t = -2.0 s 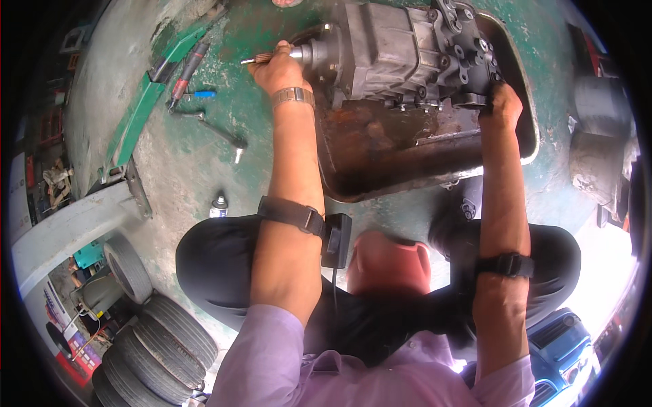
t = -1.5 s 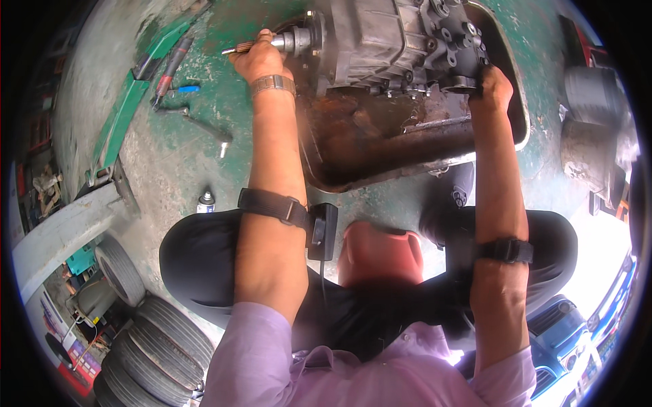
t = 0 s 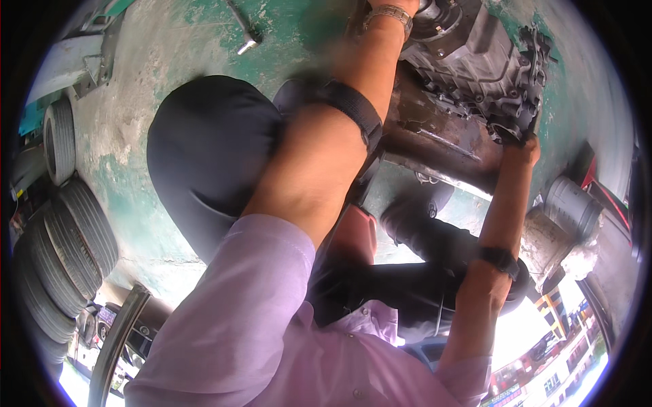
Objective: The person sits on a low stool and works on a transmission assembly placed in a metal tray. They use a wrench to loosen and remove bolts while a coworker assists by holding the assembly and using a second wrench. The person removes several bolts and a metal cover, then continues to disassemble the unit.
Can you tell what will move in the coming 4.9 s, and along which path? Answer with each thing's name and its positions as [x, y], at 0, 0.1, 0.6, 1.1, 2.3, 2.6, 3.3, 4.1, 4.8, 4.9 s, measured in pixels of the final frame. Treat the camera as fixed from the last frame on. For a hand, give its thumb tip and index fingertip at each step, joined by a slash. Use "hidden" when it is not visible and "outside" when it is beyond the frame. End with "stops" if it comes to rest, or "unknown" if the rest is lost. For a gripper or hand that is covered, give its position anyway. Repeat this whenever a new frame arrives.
gray metal transmission assembly: [481, 67] [482, 67] [480, 67] [481, 65] [479, 64] [477, 59] [475, 63] [462, 62] [448, 46] [447, 46]
right hand: [511, 124]/[513, 123] [512, 124]/[514, 123] [514, 123]/[514, 122] [517, 121]/[515, 119] [508, 131]/[505, 127] [506, 125]/[509, 126] [495, 135]/[499, 131] [503, 120]/[502, 118] [489, 159]/[489, 158] [504, 155]/[502, 155]

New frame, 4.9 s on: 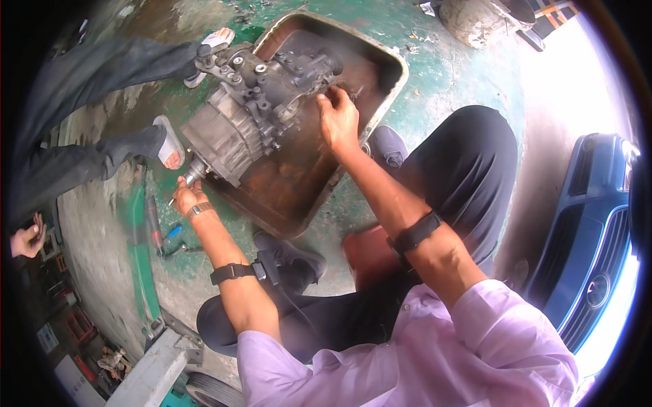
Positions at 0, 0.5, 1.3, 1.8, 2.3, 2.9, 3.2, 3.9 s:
gray metal transmission assembly: [247, 113] [244, 116] [243, 118] [248, 116] [236, 126] [241, 139] [240, 135] [241, 114]
left hand: [178, 177]/[180, 178] [186, 177]/[180, 185] [194, 178]/[187, 187] [191, 187]/[193, 189] [202, 203]/[204, 202] [221, 211]/[223, 208] [216, 206]/[219, 204] [190, 182]/[191, 182]
right hand: [321, 95]/[330, 90] [272, 95]/[295, 77] [279, 99]/[296, 75] [288, 95]/[297, 78] [252, 86]/[258, 71] [254, 107]/[256, 89] [252, 97]/[254, 81] [270, 71]/[277, 61]

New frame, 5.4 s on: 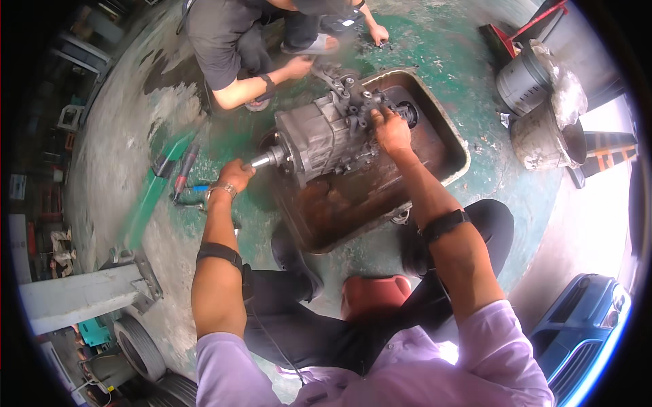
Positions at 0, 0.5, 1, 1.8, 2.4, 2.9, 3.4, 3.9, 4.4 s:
left hand: [255, 169]/[242, 168] [345, 159]/[337, 135] [271, 160]/[263, 151] [268, 165]/[258, 159] [266, 163]/[260, 161] [266, 161]/[253, 160] [254, 161]/[236, 154] stops

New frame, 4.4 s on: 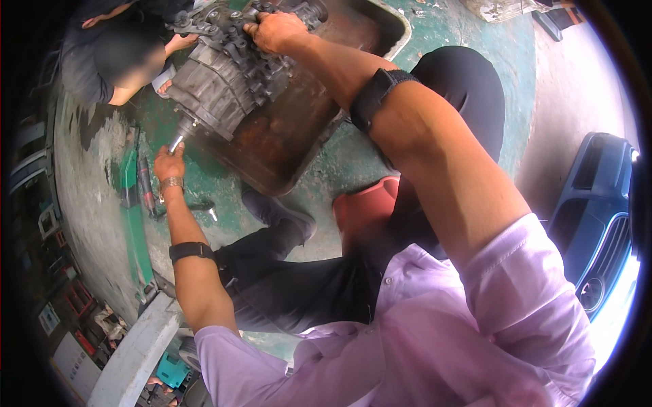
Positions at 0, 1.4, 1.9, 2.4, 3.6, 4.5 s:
left hand: [182, 142]/[166, 147] [183, 143]/[169, 147] [183, 143]/[170, 147] [185, 144]/[171, 147] [192, 145]/[181, 147] [196, 143]/[182, 144]
right hand: [245, 26]/[262, 19] [243, 29]/[258, 19] [245, 27]/[258, 21] [249, 27]/[265, 20] [257, 29]/[267, 18] [262, 26]/[272, 15]

